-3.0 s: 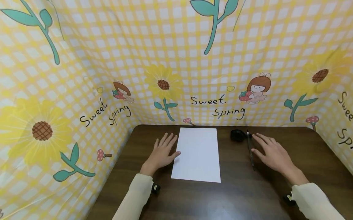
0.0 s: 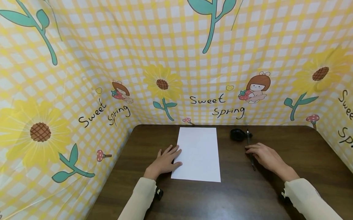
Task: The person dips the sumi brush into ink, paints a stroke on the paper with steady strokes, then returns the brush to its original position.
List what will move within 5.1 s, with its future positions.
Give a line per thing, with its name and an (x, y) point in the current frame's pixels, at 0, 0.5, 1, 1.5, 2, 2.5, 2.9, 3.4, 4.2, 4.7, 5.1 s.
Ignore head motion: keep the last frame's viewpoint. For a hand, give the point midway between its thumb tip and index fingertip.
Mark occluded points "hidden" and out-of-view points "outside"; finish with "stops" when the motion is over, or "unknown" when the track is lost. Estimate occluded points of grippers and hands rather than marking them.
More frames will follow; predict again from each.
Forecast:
thin sumi ink brush: (250, 149) (250, 148) (248, 147) (247, 145) (248, 144) (249, 140) (250, 136) (250, 132) (251, 129) stops
right hand: (243, 153) (242, 154) (239, 152) (239, 148) (240, 144) (240, 139) (241, 136) (241, 134) (241, 130) stops

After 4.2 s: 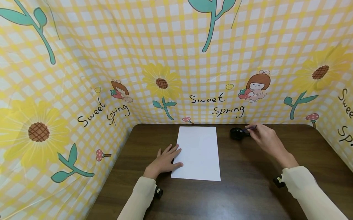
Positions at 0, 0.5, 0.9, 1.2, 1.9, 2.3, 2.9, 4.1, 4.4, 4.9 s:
thin sumi ink brush: (250, 128) (250, 126) (251, 127) (252, 127) (252, 127) (252, 128) (253, 127) (254, 128) (256, 128) (258, 128)
right hand: (241, 129) (241, 128) (242, 127) (243, 127) (242, 129) (241, 128) (244, 126) (245, 127) (248, 127) (251, 127)

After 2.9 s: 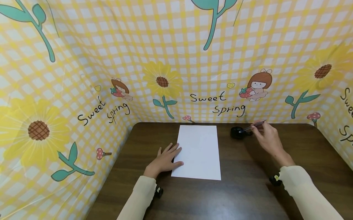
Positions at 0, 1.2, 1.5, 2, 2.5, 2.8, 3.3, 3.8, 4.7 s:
thin sumi ink brush: (254, 126) (255, 127) (257, 127) (259, 128) (260, 127) (261, 127) (262, 127) (264, 126) (260, 128)
right hand: (245, 125) (246, 127) (249, 126) (252, 126) (253, 126) (253, 126) (254, 126) (255, 125) (253, 127)

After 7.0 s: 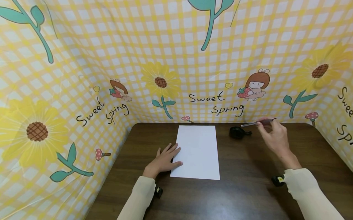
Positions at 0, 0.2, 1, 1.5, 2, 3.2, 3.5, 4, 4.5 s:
thin sumi ink brush: (259, 122) (256, 122) (247, 121) (240, 121) (235, 122) (221, 125) (219, 125) (214, 126) (209, 127)
right hand: (251, 121) (249, 122) (240, 120) (233, 121) (228, 121) (214, 124) (212, 124) (208, 124) (202, 126)

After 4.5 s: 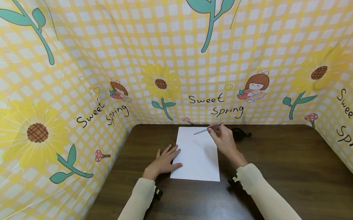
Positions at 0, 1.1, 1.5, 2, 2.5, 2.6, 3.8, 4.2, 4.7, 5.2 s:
thin sumi ink brush: (209, 128) (201, 133) (199, 135) (196, 137) (194, 139) (194, 139) (195, 142) stops
right hand: (202, 127) (195, 132) (193, 134) (190, 136) (189, 138) (188, 138) (188, 141) stops

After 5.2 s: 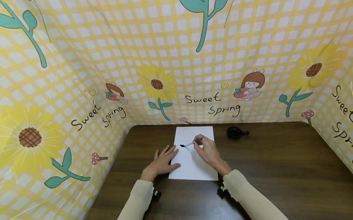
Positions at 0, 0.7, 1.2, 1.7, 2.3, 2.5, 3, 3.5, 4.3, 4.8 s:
thin sumi ink brush: (194, 142) (196, 142) (197, 142) (199, 142) (202, 141) (203, 141) (204, 142) (206, 142) (210, 142) (212, 142)
right hand: (187, 141) (189, 141) (191, 141) (193, 141) (195, 141) (196, 141) (198, 141) (200, 141) (203, 140) (205, 140)

